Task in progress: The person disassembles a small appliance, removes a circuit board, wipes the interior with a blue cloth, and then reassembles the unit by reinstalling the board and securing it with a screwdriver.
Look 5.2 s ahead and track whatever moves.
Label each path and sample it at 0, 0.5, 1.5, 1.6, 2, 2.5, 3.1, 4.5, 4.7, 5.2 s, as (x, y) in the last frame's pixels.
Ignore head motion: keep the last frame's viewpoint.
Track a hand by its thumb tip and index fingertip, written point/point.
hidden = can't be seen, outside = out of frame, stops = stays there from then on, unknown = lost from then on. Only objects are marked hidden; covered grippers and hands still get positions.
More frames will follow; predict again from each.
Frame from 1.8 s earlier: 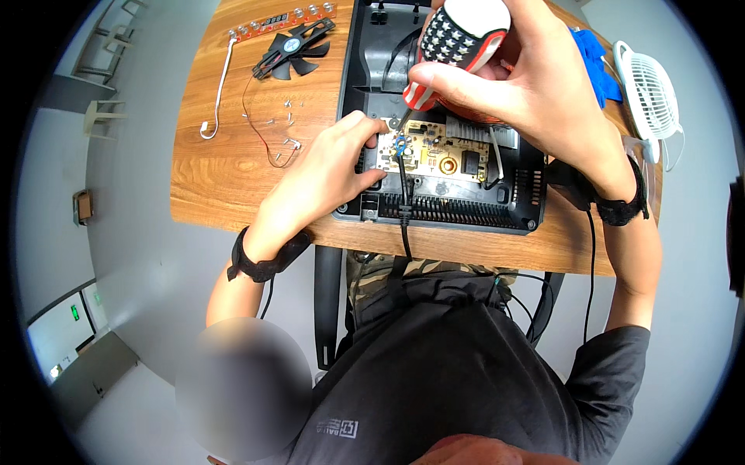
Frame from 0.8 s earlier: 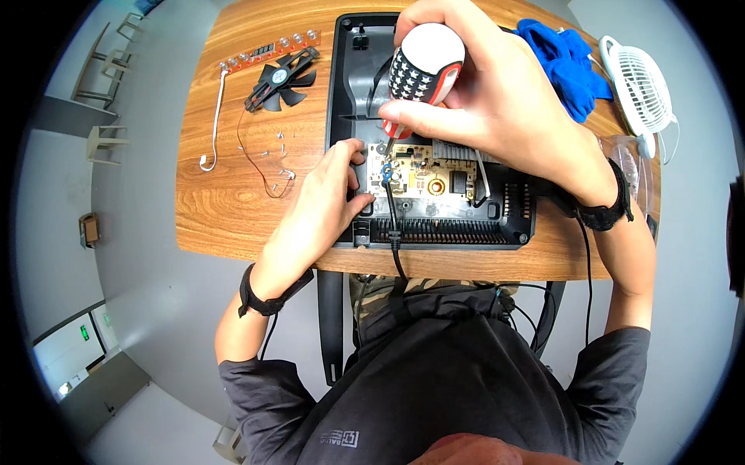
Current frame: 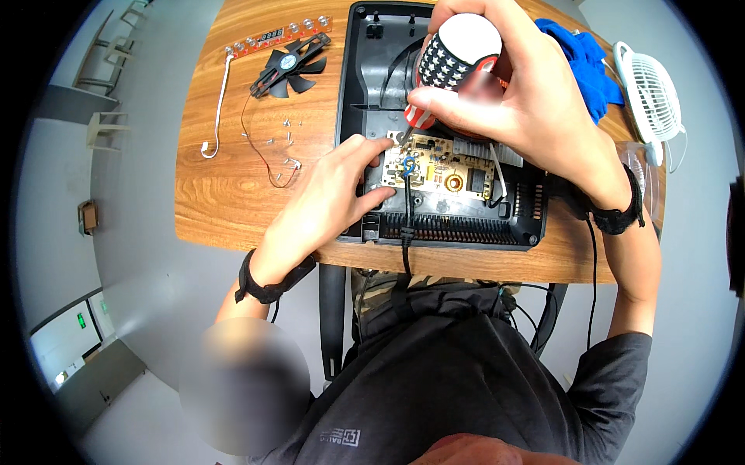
stars-and-stripes handled screwdriver: (447, 69) (445, 78) (398, 127) (397, 127) (395, 130) (381, 148) (376, 168) (379, 160) (380, 171) (379, 176)
beige main circuit board: (439, 167) (436, 168) (432, 182) (431, 181) (431, 182) (439, 192) (441, 177) stops
left hand: (382, 191)/(391, 143) (376, 191)/(386, 150) (375, 187)/(374, 159) (379, 186)/(376, 160) (377, 187)/(374, 160) (376, 187)/(372, 156) (371, 185)/(370, 156) (375, 175)/(374, 147) (374, 177)/(369, 156) (377, 177)/(366, 160)
right hand: (424, 107)/(439, 28) (424, 118)/(436, 34) (383, 163)/(371, 95) (380, 163)/(367, 97) (377, 164)/(363, 99) (370, 179)/(349, 121) (373, 164)/(368, 100) (351, 133)/(363, 88) (356, 132)/(355, 79) (344, 151)/(332, 97)

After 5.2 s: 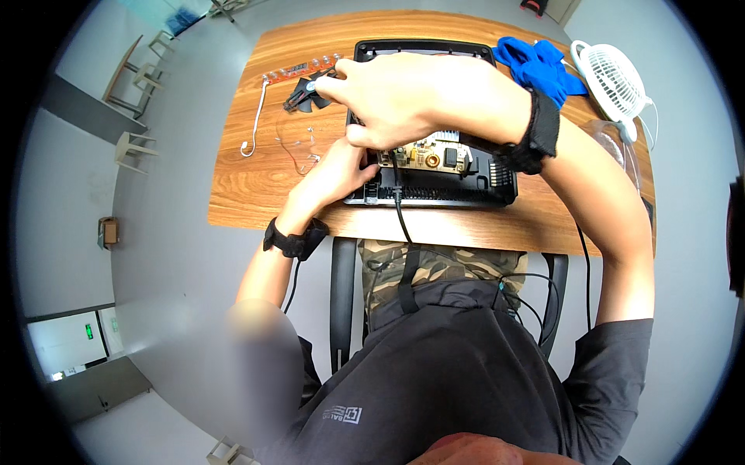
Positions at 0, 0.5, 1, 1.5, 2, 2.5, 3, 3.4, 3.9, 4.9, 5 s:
left hand: (379, 166)/(371, 154) (376, 167)/(371, 151) (376, 167)/(372, 150) (377, 168)/(373, 150) (375, 169)/(369, 154) (374, 166)/(368, 153) (355, 156)/(360, 142) (302, 149)/(302, 143) (314, 145)/(313, 140) (356, 140)/(358, 132) (360, 141)/(361, 134)
right hand: (351, 122)/(344, 90) (367, 123)/(351, 98) (371, 123)/(346, 94) (369, 130)/(348, 101) (359, 130)/(347, 106) (370, 127)/(355, 110) (358, 128)/(360, 109) (359, 118)/(359, 109) (359, 118)/(360, 108) (356, 125)/(365, 98) (353, 125)/(363, 97)

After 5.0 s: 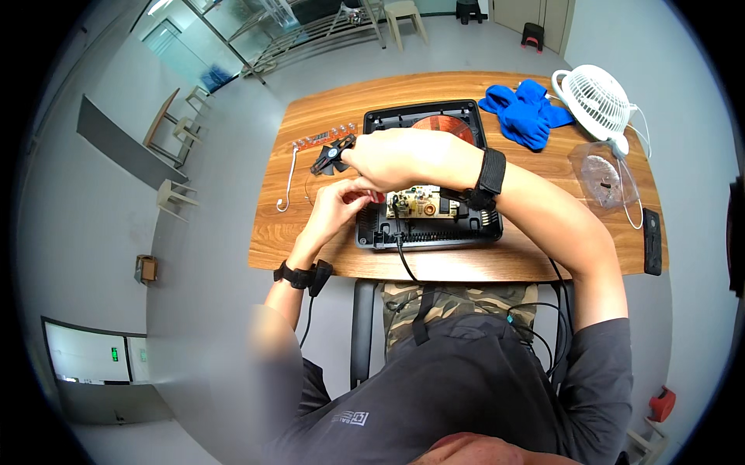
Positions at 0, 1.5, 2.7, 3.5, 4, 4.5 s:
stars-and-stripes handled screwdriver: (377, 195) (375, 167) (377, 171) (381, 161) (381, 150) (382, 155)
left hand: (370, 199)/(370, 193) (378, 201)/(378, 187) (382, 203)/(381, 189) (389, 195)/(386, 185) (383, 185)/(384, 174) (381, 193)/(383, 184)
right hand: (356, 186)/(363, 163) (365, 159)/(374, 140) (365, 165)/(376, 139) (360, 162)/(383, 136) (364, 148)/(384, 128) (365, 153)/(385, 131)

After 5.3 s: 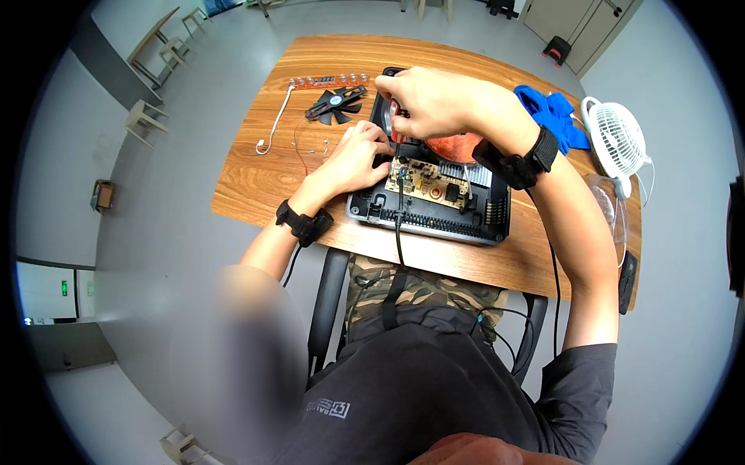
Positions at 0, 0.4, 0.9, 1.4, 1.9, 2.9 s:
left hand: (388, 170)/(390, 152) (393, 171)/(391, 150) (391, 172)/(393, 146) (390, 171)/(381, 156) (392, 171)/(375, 163) (389, 161)/(392, 153)
right hand: (386, 117)/(388, 97) (384, 115)/(409, 97) (394, 110)/(406, 94) (393, 110)/(398, 90) (389, 116)/(394, 92) (391, 102)/(415, 84)

